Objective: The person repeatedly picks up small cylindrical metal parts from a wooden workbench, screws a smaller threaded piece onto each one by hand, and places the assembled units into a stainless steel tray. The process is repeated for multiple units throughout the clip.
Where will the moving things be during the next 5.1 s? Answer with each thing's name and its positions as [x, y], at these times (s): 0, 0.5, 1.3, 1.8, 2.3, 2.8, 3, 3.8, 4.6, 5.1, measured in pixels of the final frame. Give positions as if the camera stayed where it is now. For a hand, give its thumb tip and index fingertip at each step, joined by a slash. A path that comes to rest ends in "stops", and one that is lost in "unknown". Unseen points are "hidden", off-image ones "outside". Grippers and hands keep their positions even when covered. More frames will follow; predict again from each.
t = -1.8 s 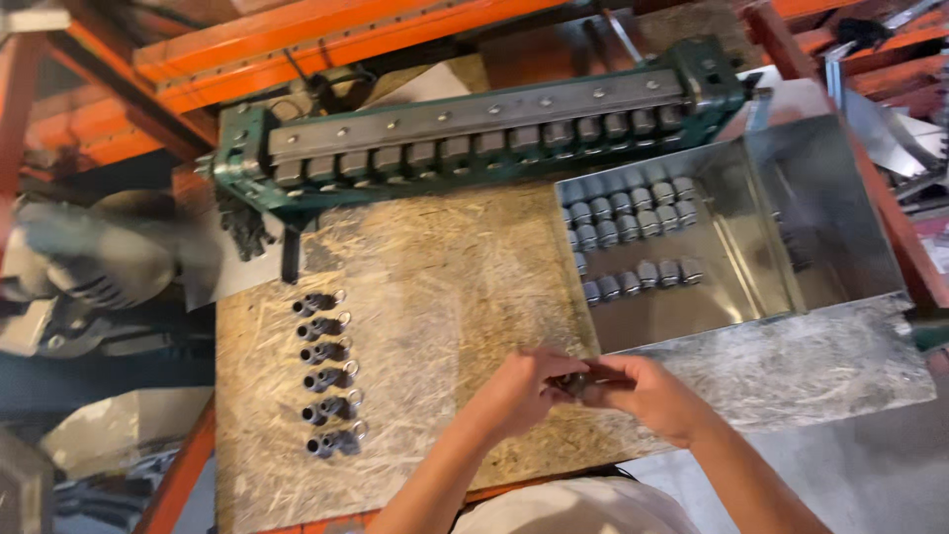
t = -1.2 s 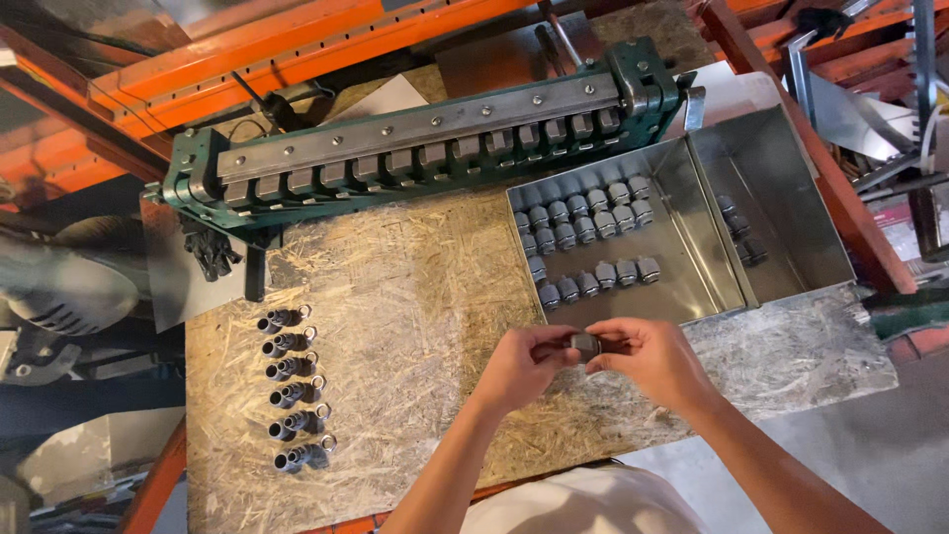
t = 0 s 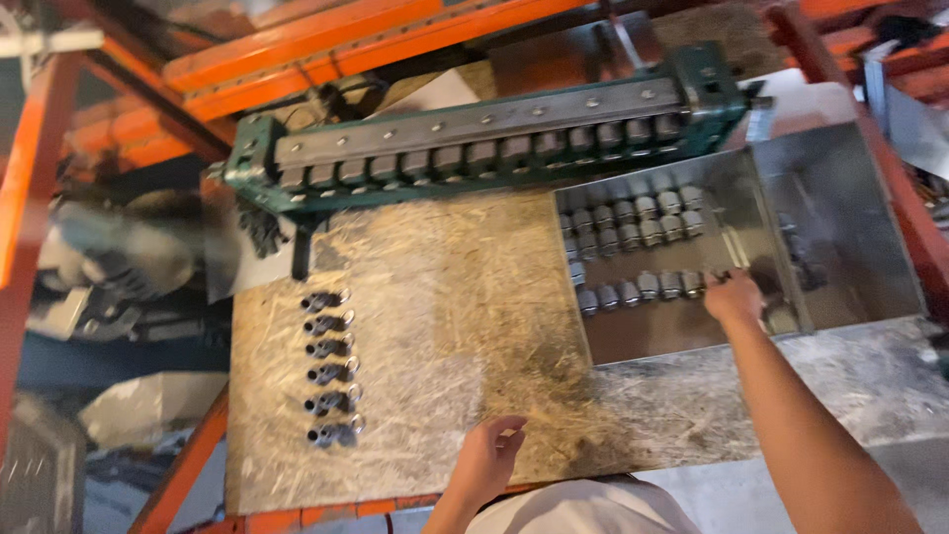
assembled grey threaded fitting: [718, 280] [651, 298] stops
grey threaded fitting body: [334, 433] [334, 433] [338, 421] [296, 420] [269, 432] [237, 433] [231, 427] [217, 443] [210, 443] [206, 449]
thin metal lock ring: [356, 424] [356, 424] [369, 416] [316, 417] [195, 455] [237, 438] [213, 433] [190, 453] [164, 461] [165, 467]
left hand: [521, 434]/[527, 425] [431, 454]/[438, 454] [354, 429]/[356, 416] [320, 423]/[321, 395] [299, 410]/[316, 395] [280, 442]/[285, 398] [275, 435]/[277, 393] [246, 430]/[281, 407] [250, 449]/[276, 412] [248, 453]/[270, 413]
right hand: [709, 274]/[724, 280] [681, 278]/[701, 261] [399, 427]/[394, 409] [355, 428]/[359, 393] [299, 445]/[276, 436] [307, 430]/[317, 389] [290, 418]/[300, 395] [299, 439]/[264, 403] [277, 447]/[263, 415] [260, 449]/[284, 427]

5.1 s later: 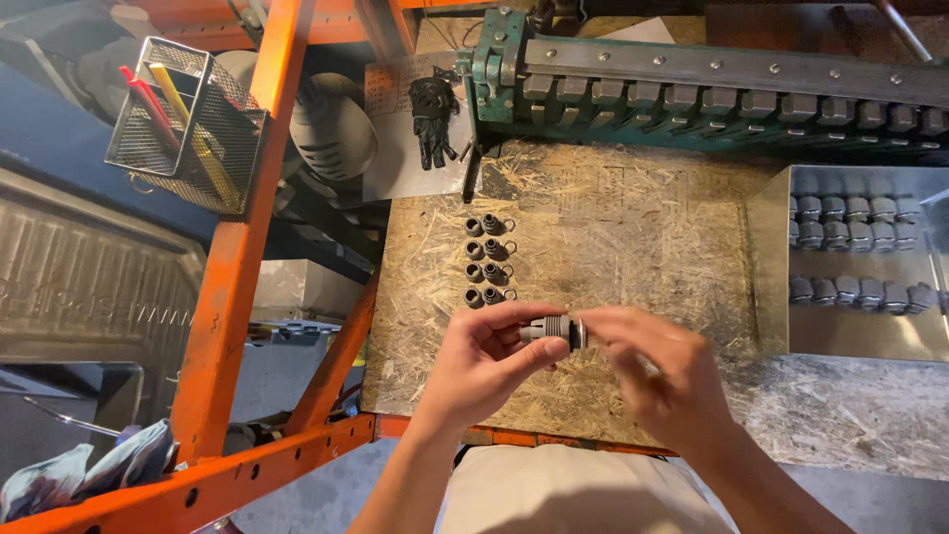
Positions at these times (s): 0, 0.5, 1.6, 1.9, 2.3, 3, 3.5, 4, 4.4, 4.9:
grey threaded fitting body: [550, 331] [553, 329] [586, 338] [584, 348] [579, 367] [601, 349] [613, 354] [643, 365] [729, 386] [797, 401]
thin metal lock ring: [581, 334] [577, 332] [606, 340] [599, 350] [590, 370] [609, 349] [622, 354] [650, 366] [726, 389] [787, 402]
grey cap nut: hidden hidden [481, 356] [558, 347] [564, 367] [578, 349] [590, 353] [627, 362] [711, 382] [784, 398]
left hand: [562, 347]/[564, 315] [568, 349]/[568, 313] [493, 364]/[481, 347] [560, 364]/[556, 328] [566, 356]/[578, 363] [572, 371]/[573, 296] [580, 367]/[595, 346] [623, 361]/[626, 351] [685, 406]/[720, 374] [785, 421]/[799, 388]
right hand: [612, 344]/[583, 331] [646, 348]/[614, 295] [594, 351]/[593, 323] [588, 367]/[594, 330] [593, 383]/[586, 355] [595, 374]/[599, 332] [605, 377]/[609, 334] [641, 383]/[646, 346] [707, 407]/[702, 378] [765, 416]/[751, 392]

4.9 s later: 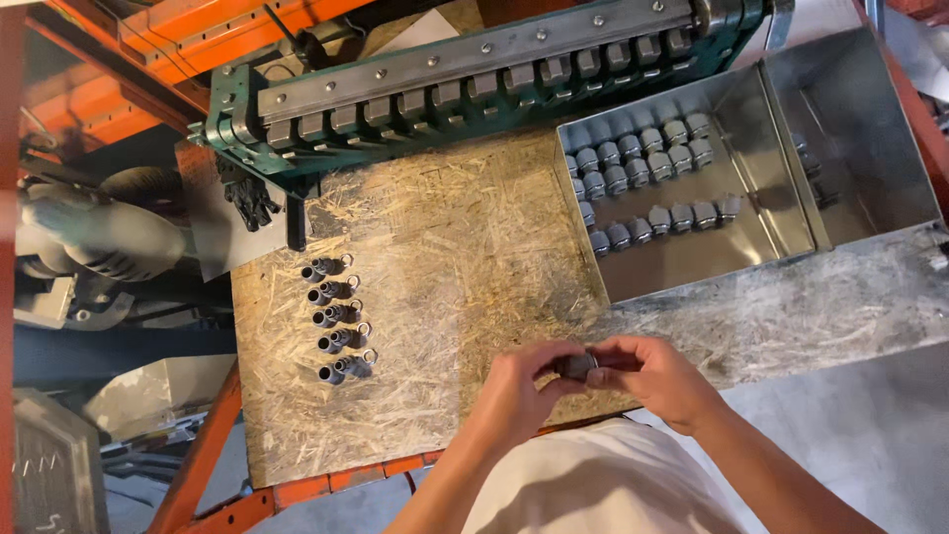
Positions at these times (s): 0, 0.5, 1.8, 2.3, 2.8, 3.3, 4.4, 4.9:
grey threaded fitting body: [584, 365] [592, 367] hidden hidden [523, 298] stops
grey cap nut: [572, 366] [583, 365] hidden hidden [523, 289] stops
grey threaded fitting body: [348, 365] [348, 365] [348, 365] [333, 365] [291, 366] [299, 394] [253, 386] [225, 396]
thin metal lock ring: [369, 356] [369, 356] [369, 356] [374, 350] [257, 372] [175, 420] [177, 408] [131, 423]
left hand: [580, 387]/[585, 352] [581, 384]/[603, 338] [368, 371]/[354, 351] [351, 374]/[339, 352] [309, 377]/[304, 342] [305, 370]/[328, 376] [270, 406]/[279, 360] [241, 418]/[255, 366]
right hand: [589, 378]/[580, 356] [601, 373]/[583, 363] [436, 338]/[430, 321] [396, 355]/[395, 340] [334, 381]/[318, 333] [302, 404]/[276, 405] [317, 390]/[296, 352] [299, 402]/[332, 346]

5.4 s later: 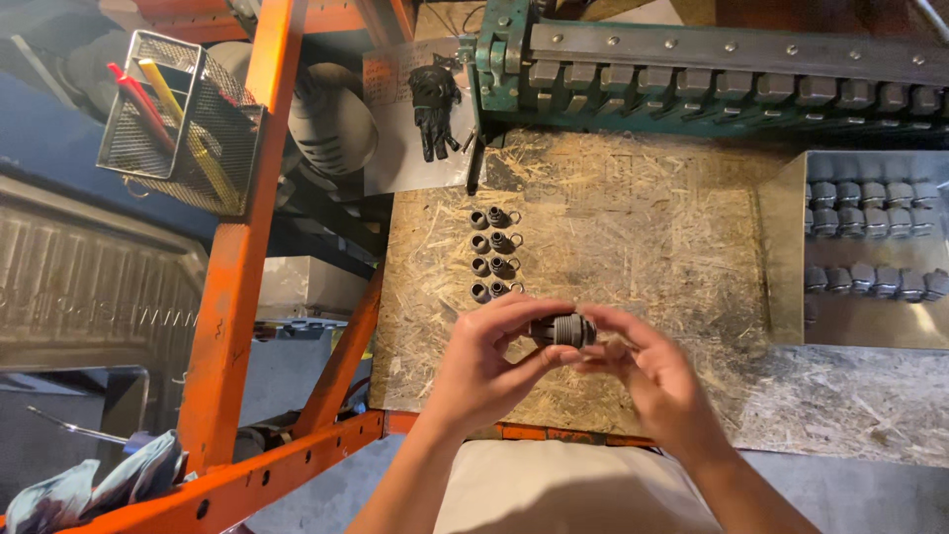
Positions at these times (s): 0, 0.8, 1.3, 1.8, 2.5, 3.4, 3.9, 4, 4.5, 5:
grey threaded fitting body: [562, 329] [585, 362] [594, 349] [604, 348] [614, 340] [625, 355] [692, 390] [717, 403] [839, 322] [797, 315]
thin metal lock ring: [583, 329] [599, 363] [612, 351] [616, 350] [624, 343] [640, 354] [715, 391] [742, 404] hidden hidden
grey cap nut: hidden [475, 320] [546, 340] [585, 345] [594, 340] [614, 354] [698, 387] [726, 399] [847, 315] [804, 307]
left hand: [573, 353]/[574, 309] [511, 361]/[516, 336] [550, 353]/[552, 326] [591, 365]/[589, 330] [583, 350]/[588, 296] [613, 367]/[619, 336] [696, 406]/[706, 375] [707, 407]/[734, 383] [711, 402]/[712, 351] [654, 415]/[643, 365]
right hand: [609, 353]/[579, 348] [595, 370]/[589, 349] [603, 368]/[606, 333] [608, 368]/[609, 334] [609, 362]/[612, 322] [628, 368]/[617, 335] [692, 395]/[667, 375] [717, 404]/[684, 383] [820, 326]/[833, 316] [785, 315]/[792, 312]

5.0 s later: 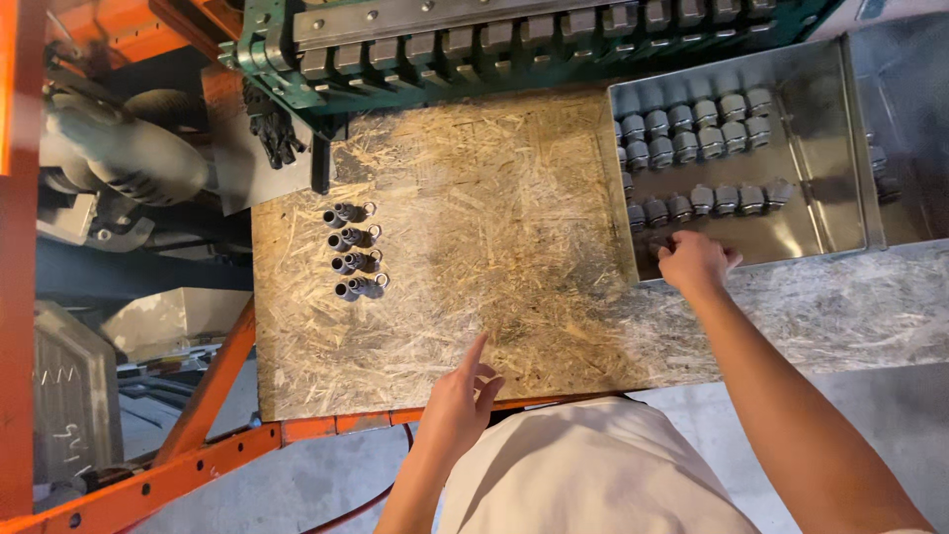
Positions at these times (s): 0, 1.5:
thin metal lock ring: [381, 279] [402, 286]
left hand: [499, 381]/[487, 333] [364, 309]/[352, 291]
right hand: [662, 249]/[671, 244] [407, 293]/[406, 283]

